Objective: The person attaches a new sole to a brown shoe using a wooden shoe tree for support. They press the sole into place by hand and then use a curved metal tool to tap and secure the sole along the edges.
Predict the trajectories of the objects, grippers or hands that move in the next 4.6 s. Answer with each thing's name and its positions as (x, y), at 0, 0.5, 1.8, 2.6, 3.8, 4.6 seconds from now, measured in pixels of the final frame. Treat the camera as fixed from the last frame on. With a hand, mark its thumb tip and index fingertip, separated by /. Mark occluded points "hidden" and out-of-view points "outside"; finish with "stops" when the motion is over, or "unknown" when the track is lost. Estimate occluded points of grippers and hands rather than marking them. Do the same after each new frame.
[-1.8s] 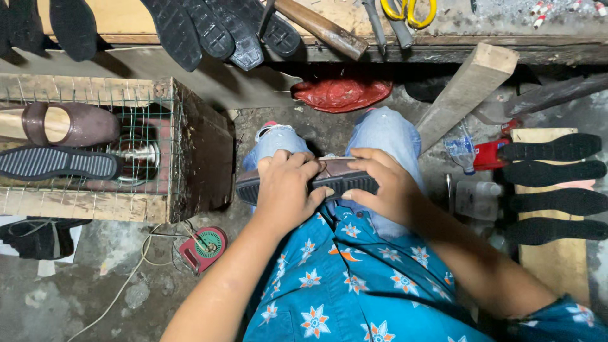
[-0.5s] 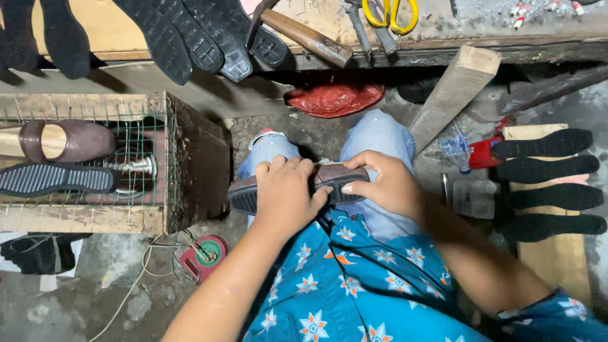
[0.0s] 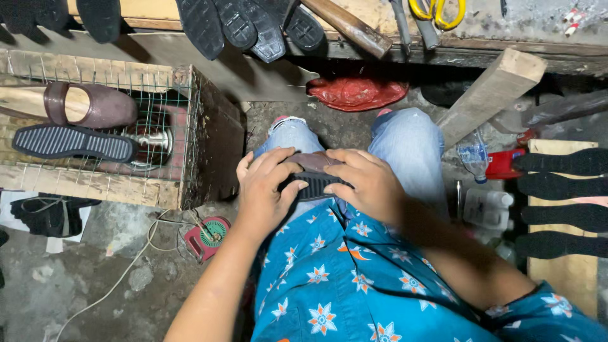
brown shoe with black ribbed sole on wooden last: (312, 176) (316, 179) (314, 180) (379, 149) (346, 164) (318, 177)
left hand: (305, 186)/(298, 170) (311, 184)/(297, 163) (311, 189)/(296, 165) (386, 164)/(387, 103) (334, 168)/(341, 122) (293, 172)/(305, 148)
right hand: (331, 190)/(329, 170) (326, 188)/(331, 160) (325, 188)/(335, 166) (384, 154)/(384, 122) (348, 162)/(357, 150) (321, 177)/(327, 159)

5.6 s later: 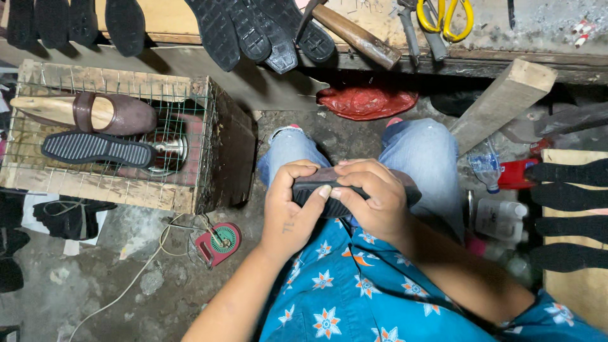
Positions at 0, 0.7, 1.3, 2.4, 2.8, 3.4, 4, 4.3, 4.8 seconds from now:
brown shoe with black ribbed sole on wooden last: (337, 190) (340, 187) (333, 170) (345, 179) (353, 170) (337, 169) (335, 164) (334, 164) (338, 163)
left hand: (323, 190)/(312, 173) (317, 195)/(305, 184) (328, 194)/(293, 143) (313, 225)/(317, 174) (311, 199)/(311, 163) (314, 194)/(305, 162) (311, 188)/(301, 157) (310, 182)/(301, 159) (312, 179)/(300, 158)
right hand: (334, 192)/(343, 181) (331, 203)/(334, 173) (348, 171)/(346, 141) (379, 171)/(373, 146) (395, 161)/(395, 142) (333, 185)/(328, 175) (319, 187)/(311, 172) (319, 189)/(316, 152) (327, 177)/(332, 163)

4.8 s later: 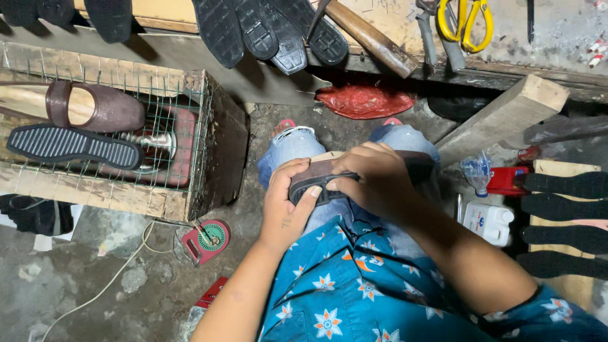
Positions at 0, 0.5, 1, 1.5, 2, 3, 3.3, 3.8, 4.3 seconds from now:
brown shoe with black ribbed sole on wooden last: (347, 174) (359, 164) (357, 157) (365, 159) (366, 159) (364, 161) (364, 161) (367, 162) (343, 199)
cobbler's hammer with curved metal head: (361, 31) (353, 25) (387, 78) (382, 168) (472, 174) (586, 198) (574, 176) (475, 191) (420, 200)
left hand: (318, 190)/(307, 167) (318, 173)/(312, 156) (319, 155)/(316, 143) (323, 155)/(320, 145) (321, 154)/(318, 146) (317, 154)/(315, 148) (318, 153)/(315, 148) (321, 162)/(305, 145) (316, 138)/(315, 153)
right hand: (334, 188)/(340, 174) (355, 89)/(369, 51) (392, 120)/(394, 105) (401, 205)/(409, 192) (436, 205)/(440, 206) (514, 212)/(498, 216) (514, 209)/(512, 196) (463, 183)/(461, 171) (403, 203)/(400, 201)

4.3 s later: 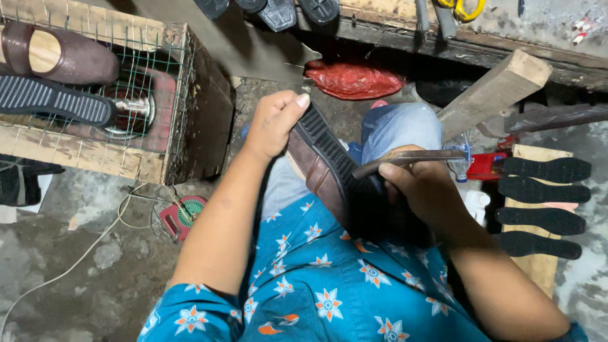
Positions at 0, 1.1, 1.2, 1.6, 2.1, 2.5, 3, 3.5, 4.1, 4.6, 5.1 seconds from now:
brown shoe with black ribbed sole on wooden last: (328, 166) (327, 178) (319, 182) (318, 172) (314, 165) (318, 175) (320, 178) (316, 176) (326, 175) (329, 175) (311, 167)
cobbler's hammer with curved metal head: (404, 166) (375, 160) (376, 174) (375, 176) (366, 169) (351, 122) (382, 146) (365, 138) (368, 146) (364, 127) (394, 132)
left hand: (303, 102)/(301, 119) (286, 104)/(296, 125) (274, 110)/(291, 133) (278, 100)/(287, 122) (285, 96)/(283, 122) (295, 101)/(296, 127) (290, 114)/(294, 138) (288, 114)/(291, 137) (294, 114)/(305, 126) (300, 115)/(300, 129) (315, 185)/(299, 130)
right hand: (387, 171)/(383, 170) (341, 183)/(344, 183) (346, 187)/(347, 186) (341, 184)/(344, 177) (342, 172)/(346, 166) (321, 157)/(328, 154) (354, 152)/(362, 170) (340, 146)/(341, 152) (331, 158)/(348, 156) (327, 137)/(342, 140) (355, 152)/(368, 149)

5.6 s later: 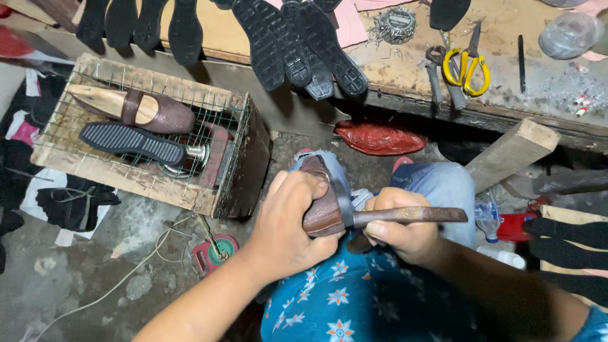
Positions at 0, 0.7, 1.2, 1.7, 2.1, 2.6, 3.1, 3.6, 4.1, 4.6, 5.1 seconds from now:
brown shoe with black ribbed sole on wooden last: (325, 195) (314, 189) (336, 169) (330, 169) (327, 162) (331, 185) (330, 178) (313, 174) (309, 192) (310, 193) (316, 194)
cobbler's hammer with curved metal head: (399, 218) (378, 229) (388, 225) (391, 225) (382, 211) (369, 237) (355, 224) (359, 220) (385, 203) (380, 213) (377, 195)
left hand: (337, 227)/(320, 192) (295, 184)/(311, 183) (313, 170)/(327, 163) (312, 171)/(310, 164) (307, 165)/(306, 155) (295, 163)/(312, 188) (296, 165)/(300, 180) (276, 176)/(301, 187) (289, 141)/(299, 157) (294, 144)/(294, 155) (294, 146)/(305, 161)
right hand: (369, 227)/(384, 228) (349, 243)/(360, 239) (355, 234)/(368, 231) (356, 234)/(371, 234) (349, 210)/(361, 213) (338, 248)/(355, 244) (329, 226)/(347, 229) (338, 238)/(349, 211) (371, 204)/(365, 200) (351, 227)/(359, 222) (351, 210)/(356, 205)

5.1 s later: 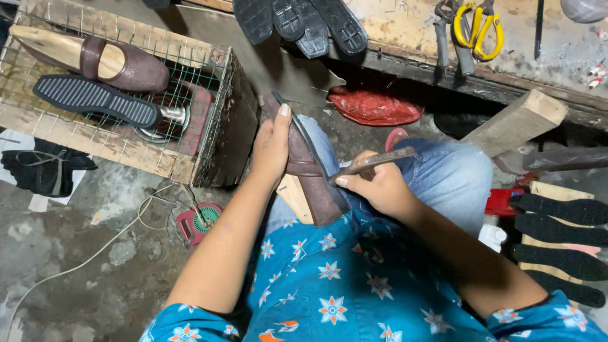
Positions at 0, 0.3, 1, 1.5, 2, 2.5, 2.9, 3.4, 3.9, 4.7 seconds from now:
brown shoe with black ribbed sole on wooden last: (306, 163) (304, 164) (317, 183) (319, 187) (319, 186) (323, 187) (320, 190) (318, 183) (332, 191) (337, 151)
cobbler's hammer with curved metal head: (371, 166) (361, 159) (372, 183) (360, 163) (368, 175) (374, 156) (370, 137) (380, 197) (401, 195) (409, 175)
left hand: (283, 109)/(295, 127) (283, 112)/(296, 129) (286, 130)/(311, 133) (302, 124)/(317, 135) (301, 121)/(316, 139) (311, 122)/(319, 141) (308, 123)/(318, 142) (294, 109)/(318, 117) (317, 126)/(325, 140) (330, 115)/(337, 116)
right hand: (342, 181)/(348, 176) (336, 180)/(341, 175) (347, 202)/(354, 192) (340, 196)/(347, 188) (336, 184)/(346, 183) (340, 164)/(354, 165) (333, 154)/(348, 155) (347, 211)/(362, 211) (362, 196)/(375, 194) (372, 181)/(387, 181)

